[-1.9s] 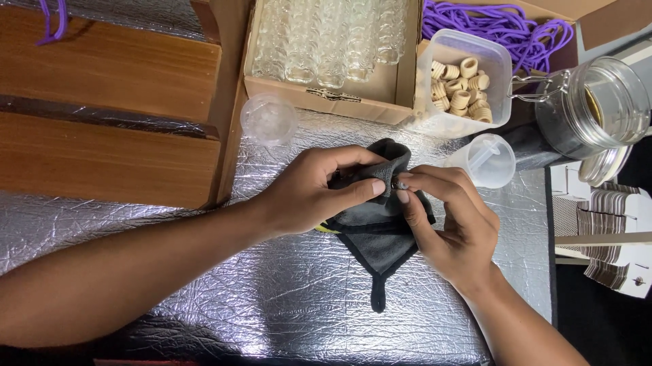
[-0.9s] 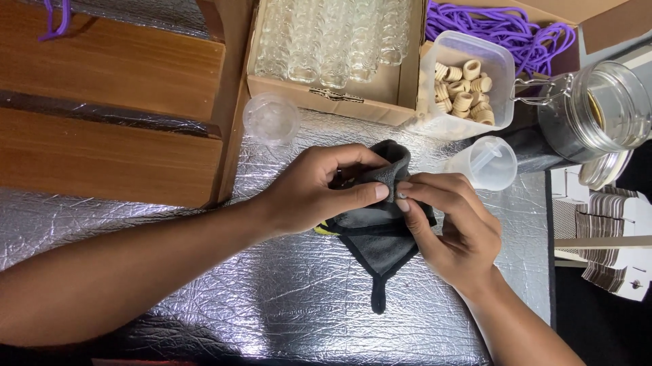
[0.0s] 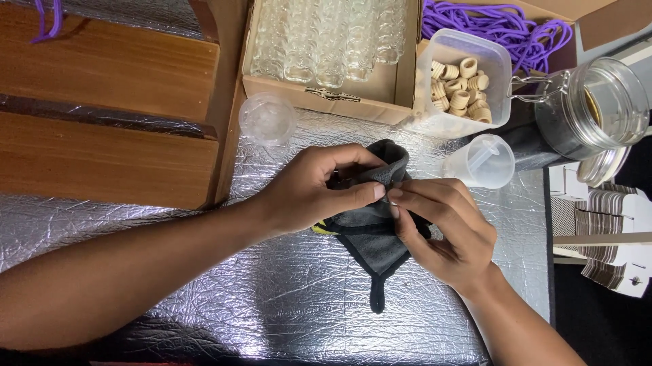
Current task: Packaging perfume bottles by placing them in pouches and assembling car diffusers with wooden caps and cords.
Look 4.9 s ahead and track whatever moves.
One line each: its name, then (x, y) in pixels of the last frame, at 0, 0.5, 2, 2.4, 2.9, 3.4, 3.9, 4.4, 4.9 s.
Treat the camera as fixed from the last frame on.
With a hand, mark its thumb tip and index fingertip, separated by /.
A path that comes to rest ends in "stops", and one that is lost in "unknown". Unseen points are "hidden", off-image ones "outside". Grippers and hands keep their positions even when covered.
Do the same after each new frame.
small glass bottle of amber perfume: (389, 195) (390, 193) (394, 177) (393, 183) (395, 187) (396, 176) (391, 170) (388, 172) (384, 182)
left hand: (381, 190)/(392, 174) (381, 189)/(392, 172) (379, 183)/(387, 163) (380, 187)/(390, 165) (385, 189)/(390, 170) (380, 186)/(388, 167) (379, 176)/(386, 155) (379, 177)/(388, 163) (375, 164)/(379, 171)
right hand: (392, 202)/(390, 197) (397, 198)/(399, 193) (416, 176)/(418, 165) (408, 185)/(408, 177) (406, 188)/(404, 183) (420, 175)/(424, 159) (405, 181)/(415, 167) (401, 183)/(410, 160) (395, 191)/(398, 174)

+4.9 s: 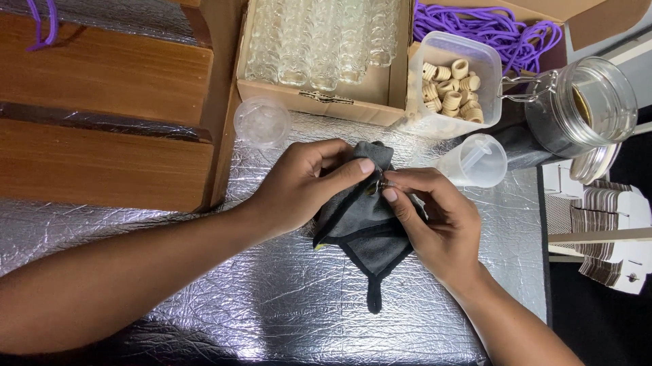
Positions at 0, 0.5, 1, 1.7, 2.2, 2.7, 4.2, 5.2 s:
small glass bottle of amber perfume: (377, 182) hidden hidden (376, 186) (387, 178) (381, 168) stops
left hand: (367, 164)/(371, 171) (375, 179)/(374, 169) (375, 188)/(373, 170) (371, 174)/(373, 172) (374, 192)/(384, 160) (368, 163)/(376, 160) (371, 174)/(379, 157) (372, 172)/(378, 154)
right hand: (388, 190)/(390, 174) (387, 196)/(388, 181) (387, 194)/(387, 185) (388, 197)/(391, 186) (400, 186)/(402, 172) (398, 184)/(403, 169) stops

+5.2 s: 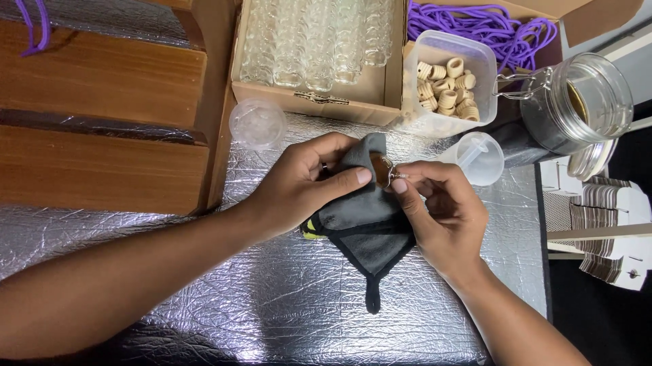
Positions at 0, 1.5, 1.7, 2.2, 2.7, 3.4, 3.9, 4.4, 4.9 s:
left hand: (369, 172)/(375, 154) (365, 161)/(370, 168) (370, 172)/(377, 164) (367, 165)/(368, 176) (373, 180)/(369, 175) (373, 181)/(373, 165) (368, 171)/(372, 163) (371, 188)/(378, 158) (370, 187)/(371, 156)
right hand: (400, 182)/(403, 166) (392, 190)/(397, 175) (399, 185)/(405, 169) (388, 193)/(394, 178) (385, 196)/(390, 180) (394, 188)/(400, 169) (404, 178)/(406, 165) (389, 191)/(385, 187) (386, 189)/(393, 172)

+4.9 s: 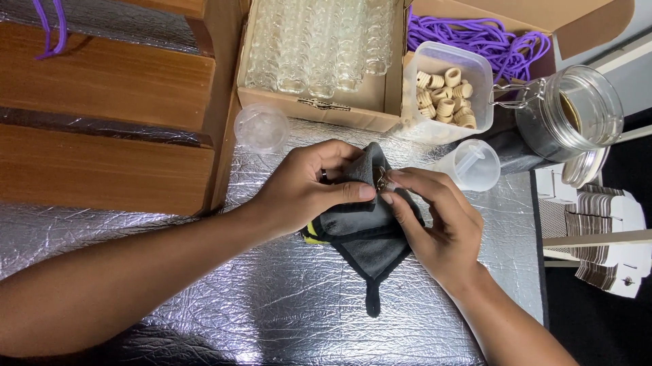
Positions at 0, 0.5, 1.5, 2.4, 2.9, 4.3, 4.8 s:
dark grey microfiber cloth: (365, 224) (367, 221) (365, 215) (362, 257) (359, 254) (361, 260) (343, 260)
small glass bottle of amber perfume: (381, 180) (374, 180) (397, 168) (383, 167) stops
left hand: (371, 190)/(371, 161) (359, 167)/(362, 179) (340, 154)/(355, 159) (388, 206)/(371, 213) (344, 207)/(331, 213) (323, 229)/(330, 194) (359, 307)/(367, 243)
right hand: (386, 192)/(393, 176) (397, 183)/(398, 171) (420, 170)/(420, 162) (399, 173)/(388, 163) (401, 191)/(396, 184) (423, 284)/(412, 273) (401, 277)/(399, 270)

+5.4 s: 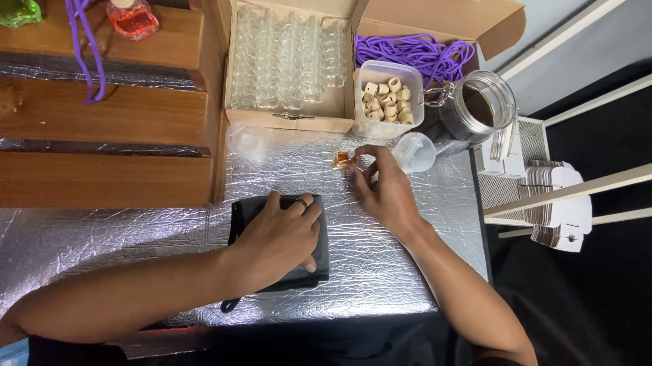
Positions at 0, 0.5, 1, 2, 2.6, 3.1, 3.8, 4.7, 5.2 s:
dark grey microfiber cloth: (279, 242) (240, 252) (157, 260) stops
small glass bottle of amber perfume: (344, 161) (341, 161) (338, 166) (339, 153) (345, 162) (349, 169) (343, 150) (336, 142) (337, 144)
left hand: (315, 267)/(300, 231) (258, 287)/(254, 254) (255, 238)/(273, 225) (329, 142)/(350, 132) (338, 150)/(357, 145) (342, 159)/(363, 149) (333, 145)/(349, 130) (328, 137)/(341, 120) (329, 138)/(345, 121)
right hand: (352, 172)/(360, 155) (353, 169)/(353, 156) (348, 170)/(350, 159) (349, 158)/(348, 146) (359, 155)/(355, 147) stops

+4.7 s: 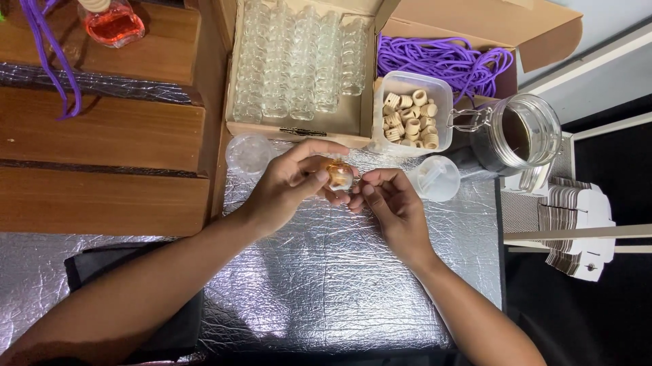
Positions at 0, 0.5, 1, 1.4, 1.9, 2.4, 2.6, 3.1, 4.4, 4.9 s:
small glass bottle of amber perfume: (339, 176) (341, 178) (335, 170) (344, 193) (350, 216) (351, 220) (353, 234) (355, 226) (354, 239) (350, 222)
wooden bottle cap: hidden hidden hidden hidden hidden hidden (415, 122) (395, 168) (369, 183) (368, 176)
left hand: (330, 174)/(346, 151) (331, 176)/(351, 152) (327, 168)/(342, 144) (335, 190)/(355, 169) (343, 209)/(366, 193) (342, 213)/(365, 199) (344, 227)/(369, 212) (347, 223)/(370, 207) (345, 235)/(372, 227) (340, 218)/(365, 206)
right hand: (367, 190)/(363, 178) (366, 189)/(362, 178) (374, 193)/(369, 187) (433, 158)/(430, 151) (423, 126)/(416, 122) (417, 126)/(412, 115) (412, 132)/(406, 113) (393, 173)/(390, 156) (369, 193)/(372, 176) (368, 185)/(363, 167)

